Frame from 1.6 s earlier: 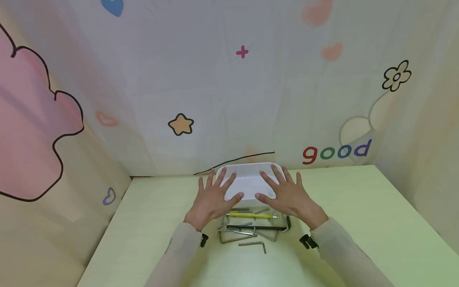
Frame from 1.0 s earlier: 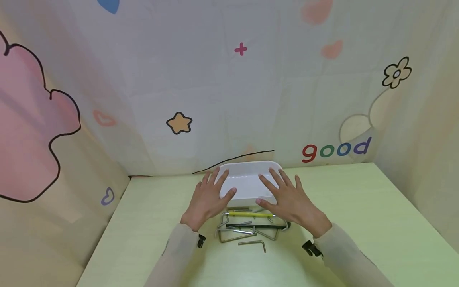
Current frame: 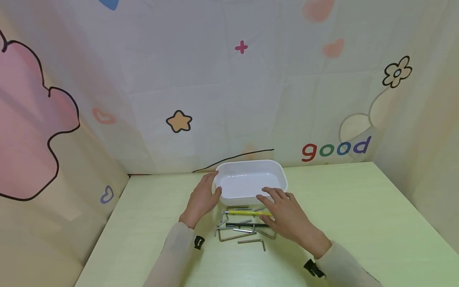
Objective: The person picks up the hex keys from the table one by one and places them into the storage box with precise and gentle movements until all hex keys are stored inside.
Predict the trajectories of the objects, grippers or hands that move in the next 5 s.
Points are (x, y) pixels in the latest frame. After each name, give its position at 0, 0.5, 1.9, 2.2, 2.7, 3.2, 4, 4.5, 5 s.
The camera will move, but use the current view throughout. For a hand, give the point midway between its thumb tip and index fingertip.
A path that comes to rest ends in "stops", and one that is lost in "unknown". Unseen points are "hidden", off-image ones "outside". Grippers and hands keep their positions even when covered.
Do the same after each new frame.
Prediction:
large black hex key: (257, 226) (257, 226) (256, 225) (255, 225) (255, 225) (254, 224) (256, 216) (256, 209) (258, 193)
right hand: (259, 203) (259, 213) (254, 218) (255, 219) (254, 219) (252, 219) (251, 213) (254, 205) (255, 191)

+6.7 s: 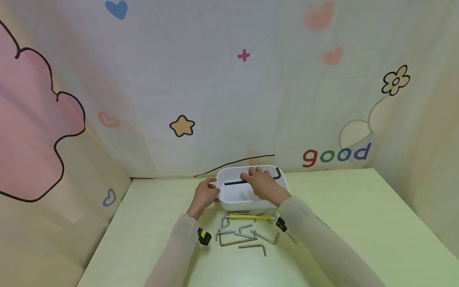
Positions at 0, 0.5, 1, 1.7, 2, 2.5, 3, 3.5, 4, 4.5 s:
large black hex key: (254, 181) (254, 183) (252, 195) stops
right hand: (249, 179) (249, 181) (248, 180) (247, 181) (247, 183) (249, 193) (251, 204) (254, 215) (258, 222) (263, 230)

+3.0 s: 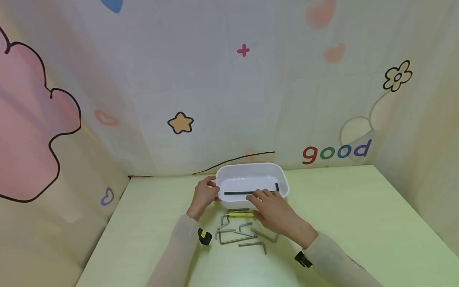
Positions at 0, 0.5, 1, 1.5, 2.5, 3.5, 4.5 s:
small brass-colored hex key: (267, 237) (267, 237) (267, 237) (267, 237) (265, 236) (263, 229) (265, 214)
right hand: (251, 202) (254, 213) (258, 221) (263, 228) (268, 227) (268, 221) (267, 208)

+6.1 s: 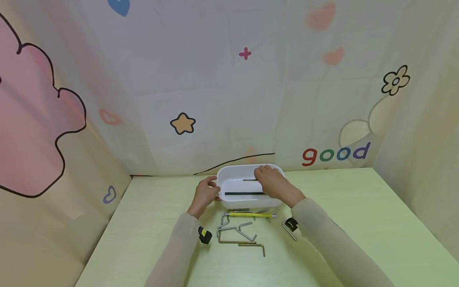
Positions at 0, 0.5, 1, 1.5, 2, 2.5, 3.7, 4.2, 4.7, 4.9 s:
small brass-colored hex key: (255, 180) (256, 180) (253, 183) (253, 186) (252, 191) stops
right hand: (260, 179) (260, 177) (257, 180) (255, 179) (251, 179) (252, 181) (259, 197) (267, 206) (277, 216) (281, 220)

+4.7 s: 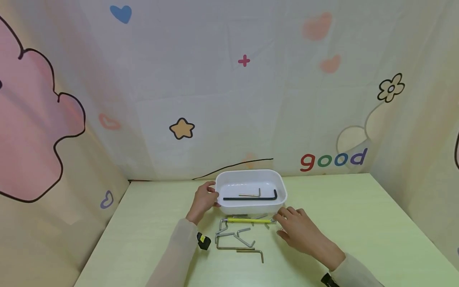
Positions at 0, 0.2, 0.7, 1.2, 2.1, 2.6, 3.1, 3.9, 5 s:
small silver hex key: hidden hidden (287, 235) (288, 233) (286, 226) (285, 220) (280, 212) (265, 196) (253, 179)
right hand: (275, 221) (279, 226) (284, 230) (287, 227) (288, 222) (286, 216) (282, 209) (269, 195) (254, 179)

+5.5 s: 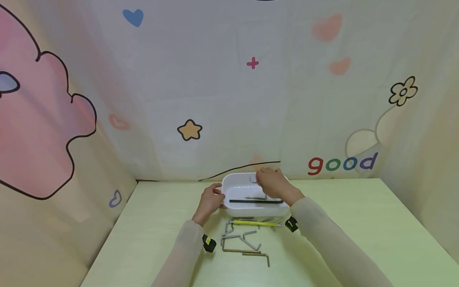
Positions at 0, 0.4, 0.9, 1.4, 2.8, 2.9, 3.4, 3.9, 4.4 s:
small silver hex key: (258, 183) (258, 183) (257, 184) (256, 195) stops
right hand: (259, 181) (260, 181) (259, 181) (255, 182) (253, 211) (254, 213) (252, 225) (252, 240) (256, 246)

